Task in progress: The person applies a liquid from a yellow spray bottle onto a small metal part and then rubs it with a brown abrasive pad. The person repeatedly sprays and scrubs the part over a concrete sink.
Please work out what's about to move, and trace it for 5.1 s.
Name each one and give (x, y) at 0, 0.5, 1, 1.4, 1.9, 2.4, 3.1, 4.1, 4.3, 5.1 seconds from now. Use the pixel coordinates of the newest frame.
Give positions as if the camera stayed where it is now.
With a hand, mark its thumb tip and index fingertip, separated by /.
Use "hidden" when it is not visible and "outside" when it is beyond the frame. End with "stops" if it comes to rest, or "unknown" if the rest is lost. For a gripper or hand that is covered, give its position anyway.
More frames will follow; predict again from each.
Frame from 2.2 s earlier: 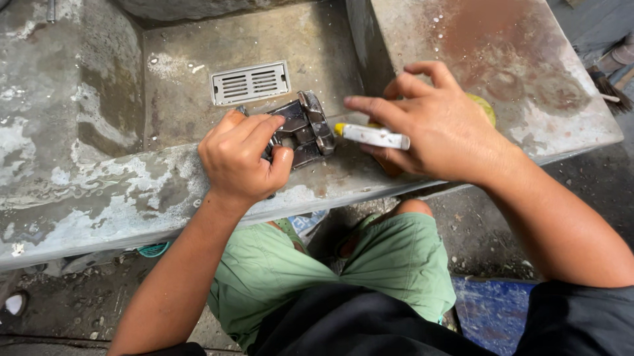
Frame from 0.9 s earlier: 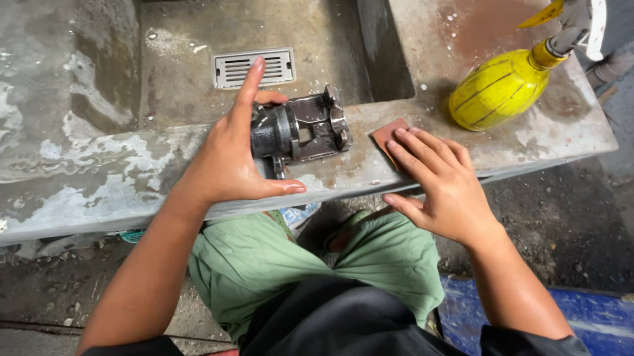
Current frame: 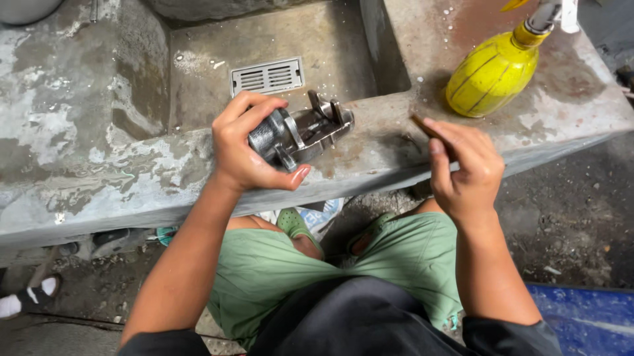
brown abrasive pad: (421, 125) (388, 124) (339, 120) (346, 132) (342, 127) (335, 111) (340, 109) (344, 114) (352, 135) (354, 127)
left hand: (303, 166)/(283, 107) (292, 164)/(297, 110) (315, 150)/(298, 110) (309, 134)/(299, 105) (308, 130)/(300, 105) (307, 124)/(301, 102) (307, 129)/(301, 104) (308, 125)/(302, 101) (308, 125)/(302, 102) (307, 119)/(303, 99)
right hand: (433, 139)/(431, 125) (402, 143)/(396, 116) (352, 159)/(352, 119) (359, 162)/(357, 123) (357, 156)/(353, 113) (350, 152)/(348, 113) (354, 148)/(351, 110) (359, 153)/(357, 113) (359, 158)/(357, 118) (364, 153)/(361, 117)

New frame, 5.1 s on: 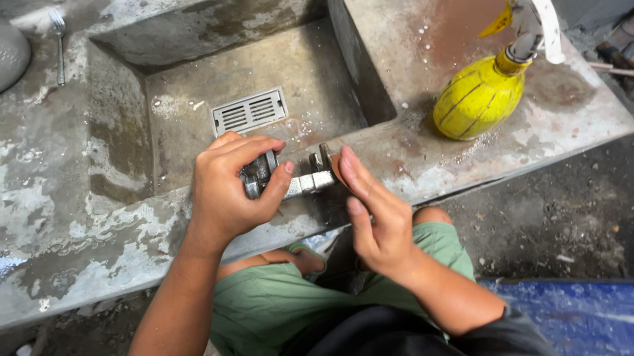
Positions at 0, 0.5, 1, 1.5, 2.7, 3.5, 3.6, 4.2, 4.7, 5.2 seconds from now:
brown abrasive pad: (338, 169) (327, 153) (339, 183) (327, 162) (328, 158) (331, 165) (341, 182) (326, 154) (362, 159) (346, 175)
right hand: (353, 193)/(344, 158) (345, 188)/(340, 155) (350, 195)/(339, 160) (346, 193)/(339, 159) (350, 190)/(339, 156) (350, 194)/(339, 158) (353, 202)/(343, 166) (351, 187)/(337, 152) (384, 180)/(372, 147) (357, 195)/(347, 160)

